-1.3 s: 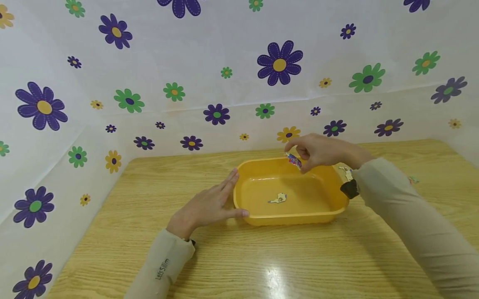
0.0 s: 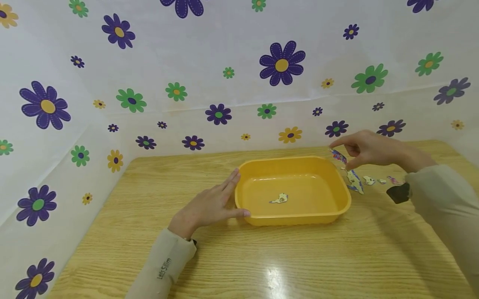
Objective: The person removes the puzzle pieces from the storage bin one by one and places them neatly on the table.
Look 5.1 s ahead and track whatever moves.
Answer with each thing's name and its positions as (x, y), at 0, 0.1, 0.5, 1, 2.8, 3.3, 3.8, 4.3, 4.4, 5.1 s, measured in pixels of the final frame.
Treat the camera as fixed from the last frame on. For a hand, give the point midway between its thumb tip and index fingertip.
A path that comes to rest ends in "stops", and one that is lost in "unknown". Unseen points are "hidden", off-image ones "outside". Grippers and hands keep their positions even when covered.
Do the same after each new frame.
purple and pink puzzle piece: (339, 156) (342, 156) (358, 156) (377, 160) hidden (430, 178) stops
right hand: (334, 159) (337, 159) (352, 159) (371, 162) unknown

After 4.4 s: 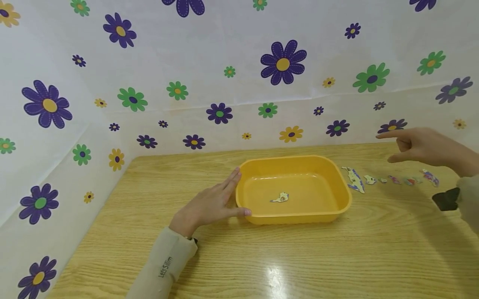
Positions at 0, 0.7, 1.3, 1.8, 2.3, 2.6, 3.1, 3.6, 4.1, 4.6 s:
right hand: (379, 150) (338, 147) (307, 155) (291, 165) (282, 178) (283, 188) (288, 195) (284, 196) (273, 193) (273, 195)

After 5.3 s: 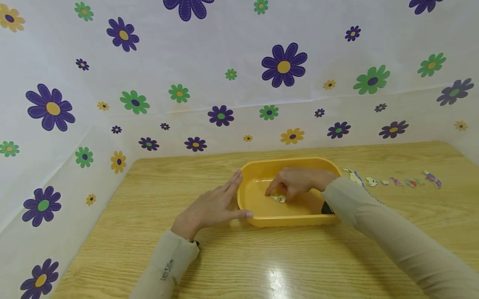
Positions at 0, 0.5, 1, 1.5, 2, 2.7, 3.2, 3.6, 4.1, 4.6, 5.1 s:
pale yellow pointed puzzle piece: (278, 199) (279, 201) (278, 200) (277, 200) (277, 200) (278, 191) (290, 166) (309, 160) (327, 157) (347, 154) (365, 156)
right hand: (276, 197) (279, 195) (277, 199) (277, 200) (275, 200) (277, 189) (287, 167) (303, 161) (321, 157) (341, 154) (359, 155)

